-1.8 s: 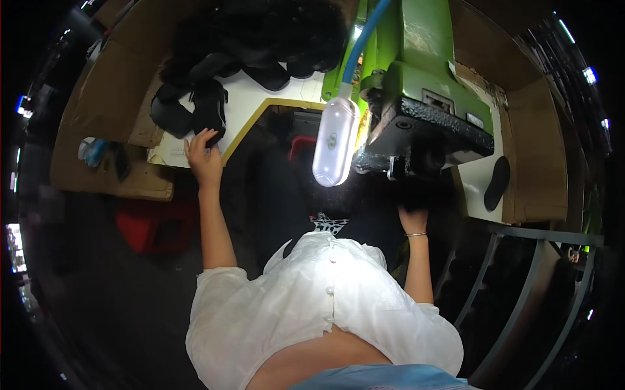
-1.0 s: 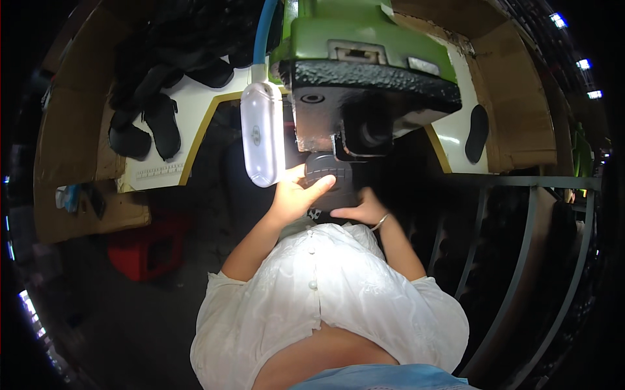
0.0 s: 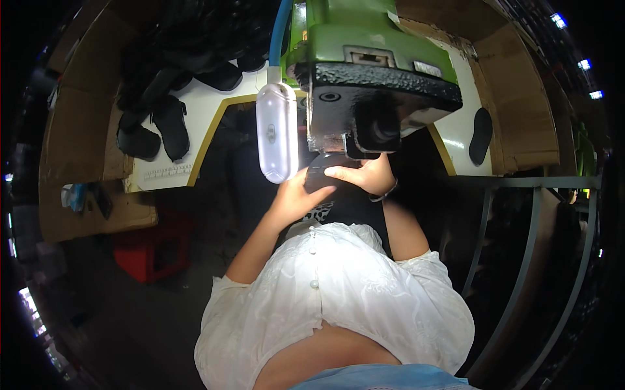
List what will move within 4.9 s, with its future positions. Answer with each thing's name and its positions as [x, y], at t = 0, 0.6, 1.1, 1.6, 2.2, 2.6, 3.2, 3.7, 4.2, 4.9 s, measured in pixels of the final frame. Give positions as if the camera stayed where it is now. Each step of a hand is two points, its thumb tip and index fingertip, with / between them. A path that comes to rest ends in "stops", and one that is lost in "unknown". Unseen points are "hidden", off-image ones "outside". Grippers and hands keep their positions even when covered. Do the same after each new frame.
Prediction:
black shoe sole: [330, 171] [352, 172] [308, 181] [463, 129] [460, 120] stops
black shoe sole: [171, 127] [171, 127] [171, 127] [171, 127] [296, 189] [343, 182] [339, 172] [320, 174] [361, 168] [306, 179]
left hand: [331, 189]/[326, 171] [324, 180]/[317, 164] [290, 202]/[288, 183] [243, 145]/[231, 131] [283, 181]/[278, 171] [354, 175]/[351, 166] [303, 178]/[298, 162] [328, 187]/[321, 168] [337, 172]/[328, 158] [293, 195]/[291, 184]
right hand: [330, 172]/[335, 140] [390, 178]/[389, 161] [323, 177]/[333, 137] [473, 140]/[485, 140] [345, 187]/[362, 148] [315, 217]/[313, 201] [373, 180]/[373, 166] [325, 174]/[325, 152] [392, 176]/[392, 162] [317, 178]/[333, 132]

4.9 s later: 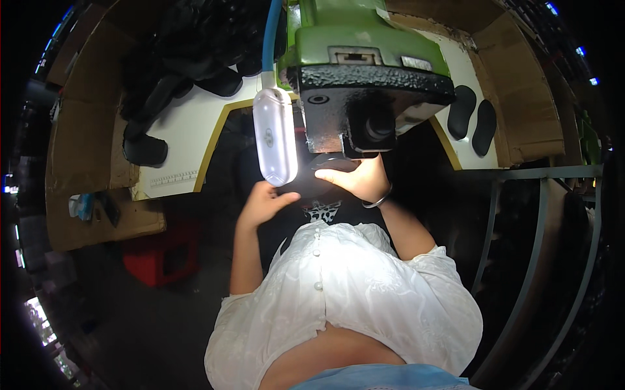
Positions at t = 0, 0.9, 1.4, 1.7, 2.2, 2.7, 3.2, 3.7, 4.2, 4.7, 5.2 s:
black shoe sole: [311, 179] [485, 126] stops
black shoe sole: [145, 150] [157, 154] [315, 183] [363, 173] [373, 171] [311, 170] [334, 166] [347, 168] [314, 177] [479, 105] [452, 118]
left hand: [298, 196]/[296, 185] [195, 153]/[173, 150] [298, 191]/[285, 185] [354, 178]/[352, 164] [329, 174]/[323, 171] [271, 174]/[264, 162] [347, 170]/[344, 156] [314, 178]/[311, 166] [303, 198]/[299, 185] [254, 105]/[245, 90] [222, 64]/[231, 49]
right hand: [321, 178]/[335, 132] [450, 136]/[460, 129] [331, 179]/[335, 147] [322, 201]/[320, 188] [391, 183]/[390, 170] [340, 169]/[340, 141] [344, 172]/[341, 150] [395, 170]/[393, 153] [324, 172]/[329, 148] [484, 125]/[493, 121] [428, 129]/[434, 119]

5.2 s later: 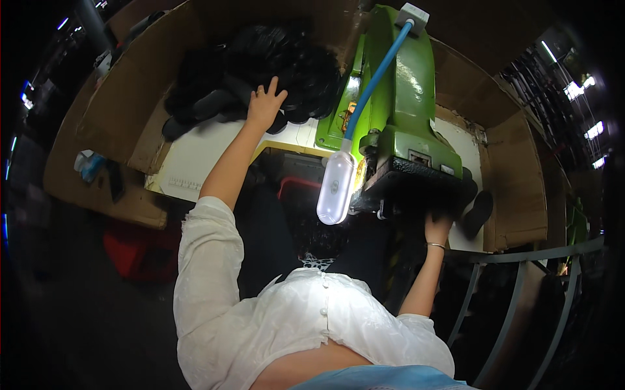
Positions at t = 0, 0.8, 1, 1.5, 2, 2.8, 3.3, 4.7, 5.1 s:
black shoe sole: hidden [214, 159] [210, 156] [364, 227] [382, 226] [373, 218] [384, 222] [464, 187] [470, 195]
black shoe sole: hidden [184, 157] [182, 153] [200, 162] stops
left hand: [272, 102]/[284, 91] [206, 185]/[213, 165] [206, 177]/[212, 156] [360, 238]/[355, 232] [351, 229]/[348, 222] [343, 240]/[341, 221] [339, 230]/[335, 217] [318, 253]/[318, 245] [296, 229]/[293, 224]
right hand: [428, 209]/[434, 201] [403, 212]/[407, 205] [390, 208]/[393, 200] [323, 261]/[324, 249] [398, 243]/[404, 223] [338, 227]/[350, 200] [391, 245]/[393, 235] [437, 193]/[456, 193] [449, 197]/[463, 197]

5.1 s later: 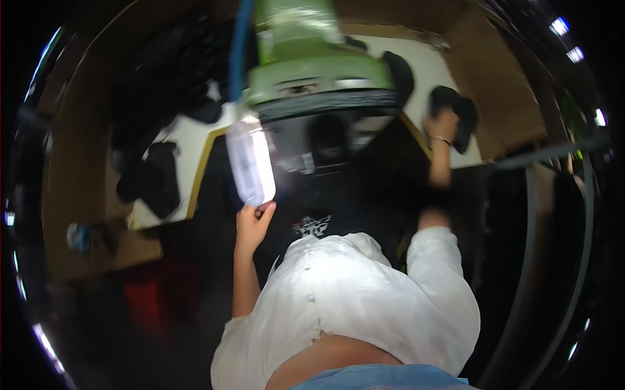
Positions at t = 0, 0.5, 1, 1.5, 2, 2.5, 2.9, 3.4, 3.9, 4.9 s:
black shoe sole: [446, 107] [438, 121] [424, 120] [424, 120] [424, 120] [424, 120] [424, 120] [424, 120] [424, 120] hidden
black shoe sole: [153, 187] [147, 190] [311, 197] [325, 199] [302, 190] [313, 185] [328, 188] [288, 193] [339, 205] hidden
black shoe sole: [164, 172] [164, 172] [164, 172] [164, 172] [164, 172] [164, 172] [164, 172] [164, 172] [164, 172] [295, 201]
left hand: [273, 206]/[268, 202] [166, 199]/[150, 196] [314, 200]/[308, 185] [326, 197]/[325, 185] [280, 193]/[272, 182] [326, 194]/[320, 179] [318, 191]/[307, 180] [267, 208]/[258, 191] [328, 229]/[326, 213] [292, 200]/[275, 188]
right hand: [426, 116]/[441, 112] [420, 122]/[435, 115] [312, 227]/[309, 197] [354, 227]/[350, 215] [347, 178]/[343, 156] [314, 189]/[312, 164] [368, 201]/[366, 192] [312, 195]/[313, 158] [325, 195]/[326, 165] [327, 205]/[332, 170]

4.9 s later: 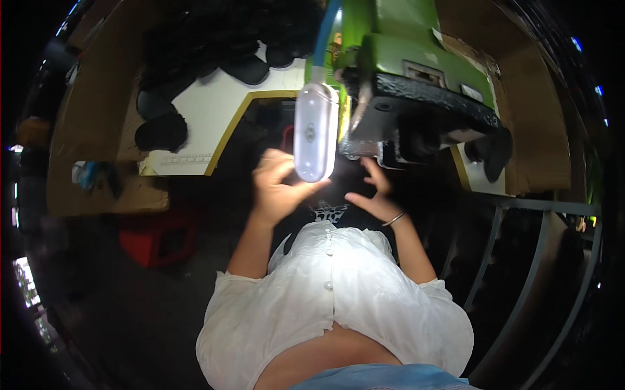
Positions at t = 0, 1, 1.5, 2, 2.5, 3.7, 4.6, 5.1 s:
black shoe sole: [327, 185] [375, 175] [329, 179] [356, 184] [339, 172] [490, 144] hidden hidden
black shoe sole: [161, 134] [161, 134] [161, 134] [161, 134] [161, 134] [153, 136] [357, 189] [357, 187]
left hand: [320, 182]/[306, 167] [354, 177]/[348, 160] [315, 199]/[312, 180] [350, 174]/[346, 164] [300, 170]/[293, 158] [185, 129]/[160, 128] [357, 196]/[352, 173] [349, 183]/[347, 174]
right hand: [350, 195]/[363, 162] [417, 188]/[417, 169] [348, 181]/[353, 151] [373, 213]/[371, 201] [383, 174]/[383, 151] [483, 158]/[489, 156] [339, 209]/[339, 186] [378, 216]/[379, 205]

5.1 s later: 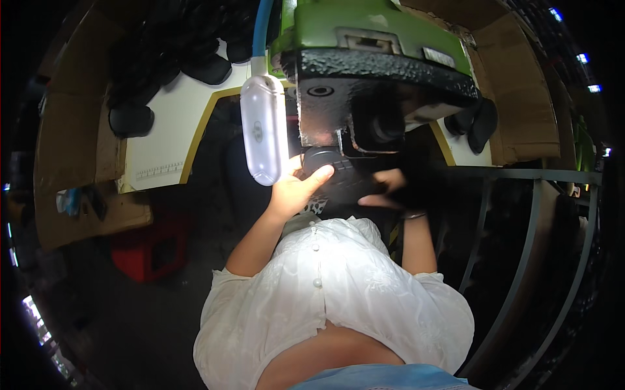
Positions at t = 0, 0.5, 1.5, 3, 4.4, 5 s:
black shoe sole: [340, 175] [311, 164] [369, 161] [471, 124] hidden hidden
black shoe sole: [131, 120] [131, 120] [131, 120] [129, 118] [362, 165] [314, 167]
left hand: [333, 170]/[330, 162] [277, 167]/[267, 154] [325, 169]/[316, 158] [172, 102]/[145, 102] [333, 167]/[326, 157] [293, 177]/[288, 165]
right hand: [367, 201]/[368, 190] [354, 160]/[356, 138] [392, 164]/[392, 149] [452, 125]/[458, 117] [398, 171]/[398, 147] [322, 162]/[331, 130]

